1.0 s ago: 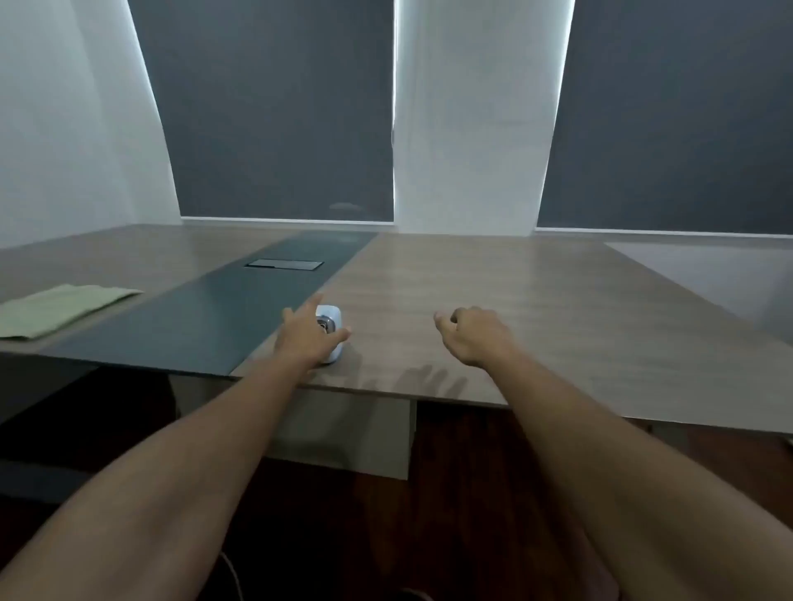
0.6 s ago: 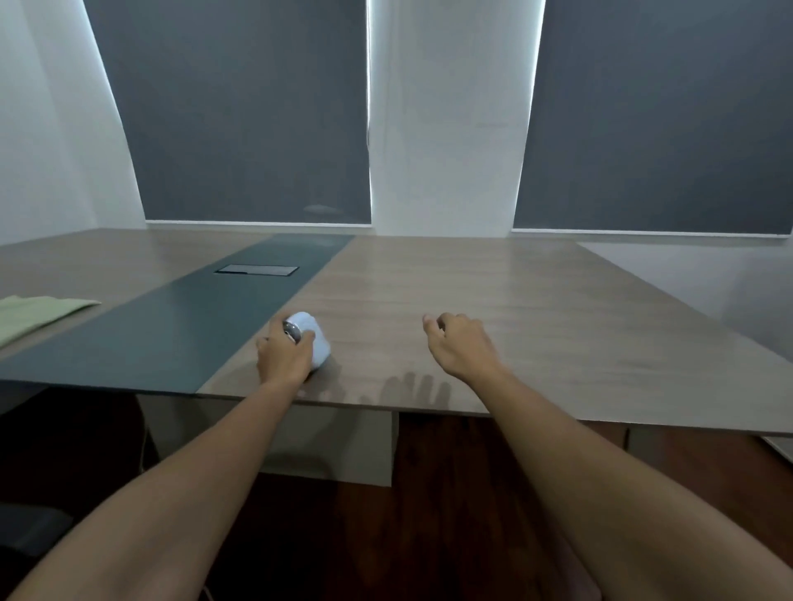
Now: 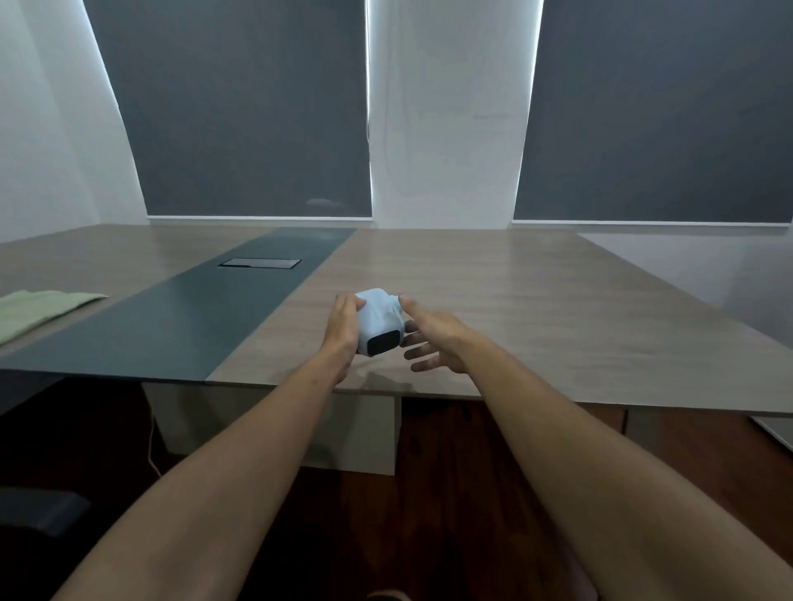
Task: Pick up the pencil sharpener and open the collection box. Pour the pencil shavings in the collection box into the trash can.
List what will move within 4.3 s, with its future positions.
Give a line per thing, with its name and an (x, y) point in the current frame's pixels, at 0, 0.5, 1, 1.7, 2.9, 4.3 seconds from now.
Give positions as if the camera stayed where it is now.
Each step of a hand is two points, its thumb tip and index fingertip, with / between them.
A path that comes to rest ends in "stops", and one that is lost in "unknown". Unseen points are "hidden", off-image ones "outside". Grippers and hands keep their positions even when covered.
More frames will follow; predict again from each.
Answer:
light blue pencil sharpener: (378, 322) (394, 317) (407, 333) stops
translucent blue collection box: hidden (438, 320) (472, 339) (655, 365) outside outside
left hand: (357, 303)/(365, 303) (377, 297)/(385, 297) (413, 336)/(405, 308) (583, 324)/(567, 304) outside outside
right hand: (401, 296)/(398, 333) (445, 302)/(443, 320) (477, 349)/(492, 336) (669, 375)/(682, 369) outside outside

